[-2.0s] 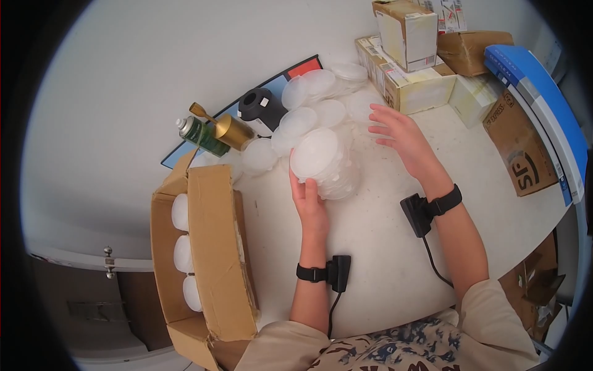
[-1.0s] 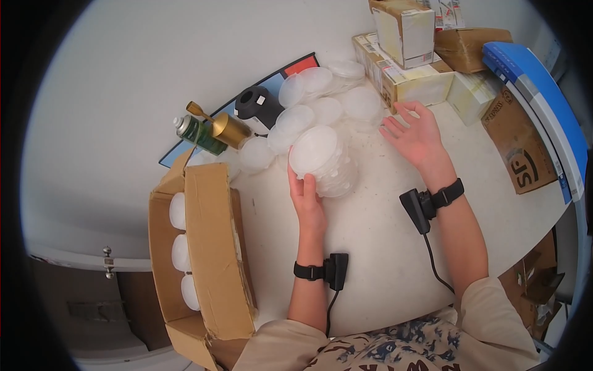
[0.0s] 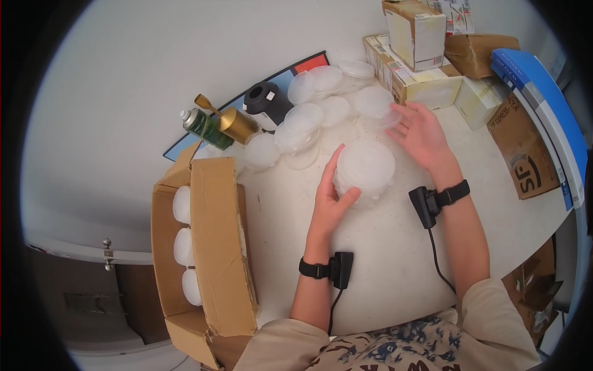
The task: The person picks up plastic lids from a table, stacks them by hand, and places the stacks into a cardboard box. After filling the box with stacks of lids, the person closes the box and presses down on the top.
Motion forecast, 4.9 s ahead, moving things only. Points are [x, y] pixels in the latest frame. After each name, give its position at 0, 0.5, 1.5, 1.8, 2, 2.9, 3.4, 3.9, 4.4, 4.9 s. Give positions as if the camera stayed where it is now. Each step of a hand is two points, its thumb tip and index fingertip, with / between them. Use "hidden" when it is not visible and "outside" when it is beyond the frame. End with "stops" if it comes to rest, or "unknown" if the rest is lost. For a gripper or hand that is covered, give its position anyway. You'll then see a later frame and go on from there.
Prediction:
tall stack of translucent plastic lids: [363, 173] [362, 173] [371, 187] [377, 192] [376, 193] [374, 191] [371, 190] [371, 189] [369, 194] [365, 203]
small bunch of translucent plastic lids: [377, 107] [377, 106] [373, 110] [371, 108] [372, 109] [370, 109] [415, 109] [404, 161] [395, 172] [375, 171]
left hand: [363, 189]/[342, 146] [351, 185]/[340, 149] [354, 196]/[348, 157] [358, 202]/[357, 164] [359, 201]/[359, 163] [375, 224]/[364, 161] [374, 223]/[366, 163] [375, 221]/[361, 159] [367, 216]/[353, 153] [356, 206]/[347, 159]
right hand: [410, 101]/[391, 105] [408, 100]/[394, 102] [395, 109]/[378, 108] [394, 109]/[375, 107] [397, 110]/[378, 110] [388, 110]/[378, 106] [433, 118]/[422, 110] [435, 165]/[418, 164] [421, 171]/[411, 174] [400, 187]/[398, 176]

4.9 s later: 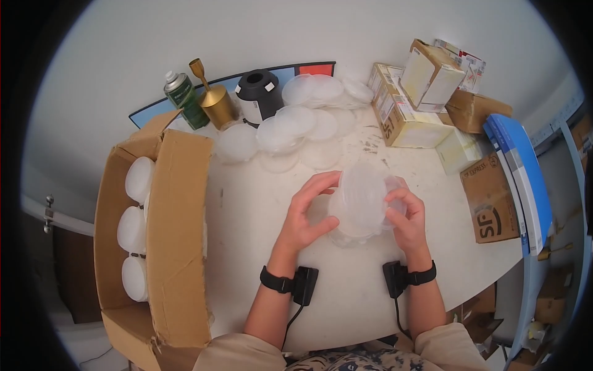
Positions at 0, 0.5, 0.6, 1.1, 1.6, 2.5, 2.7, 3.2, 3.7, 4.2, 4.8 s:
tall stack of translucent plastic lids: [350, 221] [350, 221] [350, 221] [350, 221] [350, 221] [355, 213] [355, 213] [357, 208] [355, 201] [349, 200] [348, 205]
small bunch of translucent plastic lids: [368, 194] [363, 193] [363, 193] [367, 194] [364, 197] [356, 205] [356, 205] hidden hidden hidden hidden
left hand: [340, 223]/[340, 174] [341, 219]/[331, 164] [344, 220]/[333, 164] [344, 213]/[336, 168] [340, 214]/[337, 173] [343, 221]/[342, 194] [342, 222]/[344, 192] [358, 247]/[351, 178] [357, 224]/[336, 166] [336, 201]/[319, 165] unknown
right hand: [384, 213]/[383, 203] [380, 218]/[382, 201] [378, 220]/[380, 198] [371, 230]/[397, 163] [368, 233]/[382, 169] [365, 238]/[369, 207] [362, 243]/[369, 212] [355, 247]/[370, 187] [361, 244]/[381, 171] [357, 243]/[373, 177] [358, 234]/[375, 174]

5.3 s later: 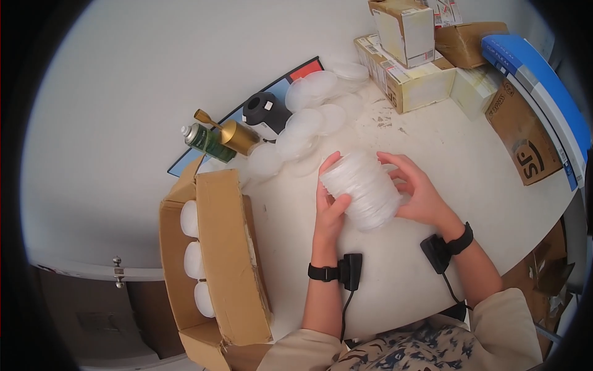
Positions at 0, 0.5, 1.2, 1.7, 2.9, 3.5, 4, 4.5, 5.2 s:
tall stack of translucent plastic lids: [362, 189] [364, 182] [386, 183] [368, 268] [193, 303] [208, 293] [213, 293] [208, 287] [211, 283]
left hand: [348, 193]/[335, 155] [364, 198]/[332, 156] [389, 225]/[375, 153] [370, 308]/[370, 280] [188, 313]/[187, 273] [215, 309]/[186, 262] [226, 311]/[197, 261] [201, 292]/[188, 267] [221, 296]/[202, 263]
right hand: [382, 213]/[376, 155] [378, 206]/[378, 148] [388, 216]/[385, 147] [404, 296]/[359, 213] [213, 316]/[179, 278] [195, 291]/[176, 251] [185, 277]/[168, 248] [219, 281]/[180, 250] [311, 263]/[264, 215]

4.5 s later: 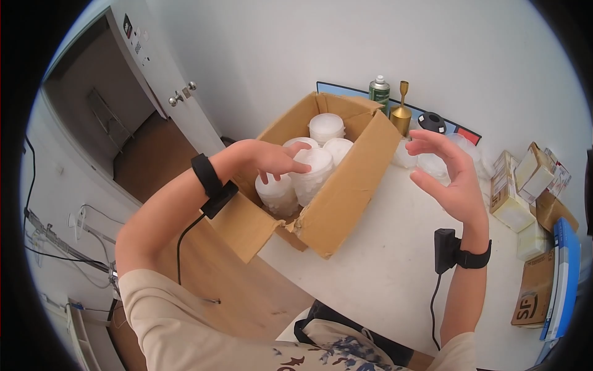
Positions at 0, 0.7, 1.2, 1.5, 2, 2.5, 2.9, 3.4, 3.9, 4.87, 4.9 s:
large brown cardboard box: [310, 174] [310, 174] [310, 174] [310, 174] [310, 174] [310, 174] [310, 174] [306, 165] [323, 167] [305, 159] [305, 160]
left hand: [313, 170]/[302, 148] [302, 191]/[314, 157] [306, 189]/[320, 165] [305, 196]/[314, 181] [288, 173]/[303, 157] [288, 190]/[302, 170] [187, 216]/[181, 200] [224, 222]/[224, 214] [242, 173]/[247, 167] [243, 181]/[232, 163] [243, 181]/[231, 163]
right hand: [413, 176]/[413, 136] [450, 221]/[451, 176] [447, 227]/[446, 185] [442, 229]/[440, 187] [439, 225]/[440, 186] [437, 227]/[439, 189] [455, 223]/[458, 185] [454, 223]/[456, 185] [443, 226]/[444, 186] [376, 132]/[392, 121] [373, 130]/[391, 120]

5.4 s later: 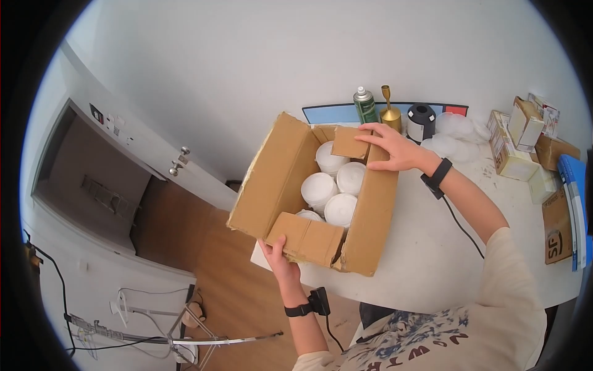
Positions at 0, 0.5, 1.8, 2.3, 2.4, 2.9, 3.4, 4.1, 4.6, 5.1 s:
large brown cardboard box: [322, 196] [335, 195] [323, 198] [331, 193] [328, 197] [323, 196] [341, 192] [343, 191] [326, 196] [322, 196]
left hand: [281, 236]/[264, 223] [279, 239]/[269, 232] [277, 237]/[273, 233] [287, 236]/[291, 213] [298, 241]/[306, 225] [301, 250]/[307, 235] [293, 256]/[294, 248] [295, 253]/[295, 245] [298, 253]/[299, 245] [294, 258]/[301, 247]
right hand: [371, 167]/[358, 137] [396, 180]/[362, 158] [320, 171]/[314, 148] [311, 170]/[319, 138] [310, 169]/[321, 136] [309, 167]/[325, 132] [310, 166]/[328, 132] unknown

